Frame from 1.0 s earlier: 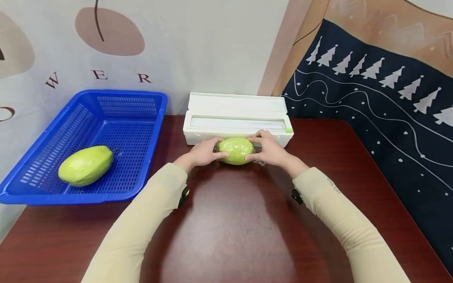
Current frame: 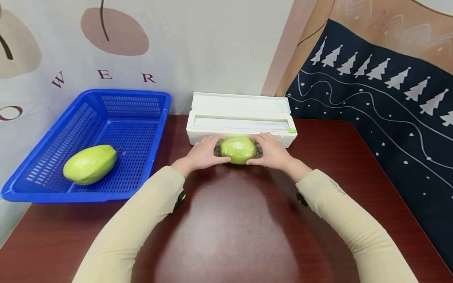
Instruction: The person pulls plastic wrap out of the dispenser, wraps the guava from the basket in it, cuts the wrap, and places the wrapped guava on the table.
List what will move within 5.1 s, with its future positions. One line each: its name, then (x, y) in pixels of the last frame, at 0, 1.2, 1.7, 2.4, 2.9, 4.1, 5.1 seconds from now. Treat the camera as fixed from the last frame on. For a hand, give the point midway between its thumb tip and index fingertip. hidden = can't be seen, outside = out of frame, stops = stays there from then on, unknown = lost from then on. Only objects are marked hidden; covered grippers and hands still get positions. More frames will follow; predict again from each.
green guava: (238, 149) (238, 151) (252, 160) stops
clear plastic wrap sheet: (238, 146) (238, 148) (252, 152) stops
small green slide cutter: (292, 130) (292, 130) (292, 130) (292, 130) (292, 130) (292, 130) (281, 130)
left hand: (222, 149) (221, 147) (225, 136) (257, 119) (274, 121) (285, 130) (275, 129)
right hand: (241, 150) (246, 147) (258, 139) (280, 128) stops

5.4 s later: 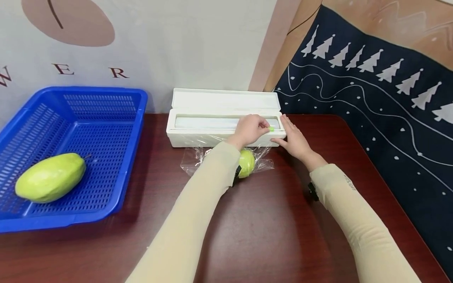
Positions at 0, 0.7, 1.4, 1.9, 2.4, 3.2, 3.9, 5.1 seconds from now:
small green slide cutter: (271, 129) (266, 129) (264, 129) (262, 129) (261, 129) (253, 129) hidden (237, 129)
left hand: (263, 128) (259, 129) (257, 129) (254, 129) (254, 130) (246, 129) unknown

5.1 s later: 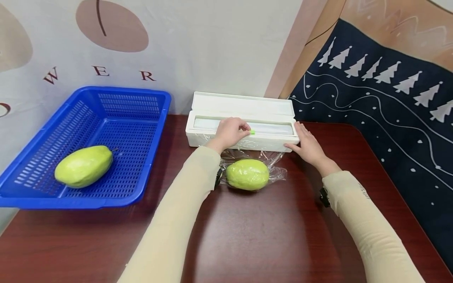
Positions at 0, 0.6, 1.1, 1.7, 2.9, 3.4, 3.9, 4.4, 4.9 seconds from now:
small green slide cutter: (252, 132) (246, 131) (225, 130) (213, 130) (192, 127) stops
left hand: (245, 132) (239, 131) (218, 130) (205, 129) (182, 128) (183, 128) (199, 139) (204, 137) (205, 137)

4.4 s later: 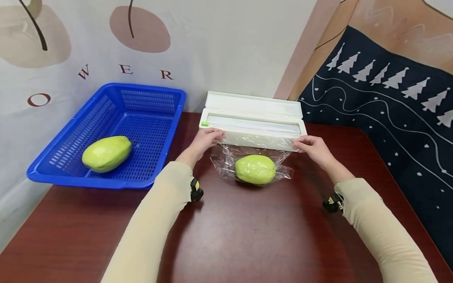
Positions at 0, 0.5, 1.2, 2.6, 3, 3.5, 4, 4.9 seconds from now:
clear plastic wrap sheet: (254, 157) (254, 158) (255, 164) (254, 168) stops
left hand: (216, 133) (217, 133) (220, 138) (236, 157) (237, 155) (233, 159) (230, 172) (238, 162)
right hand: (288, 143) (291, 146) (297, 151) (279, 158) (274, 171) (274, 169) (275, 167) (268, 152)

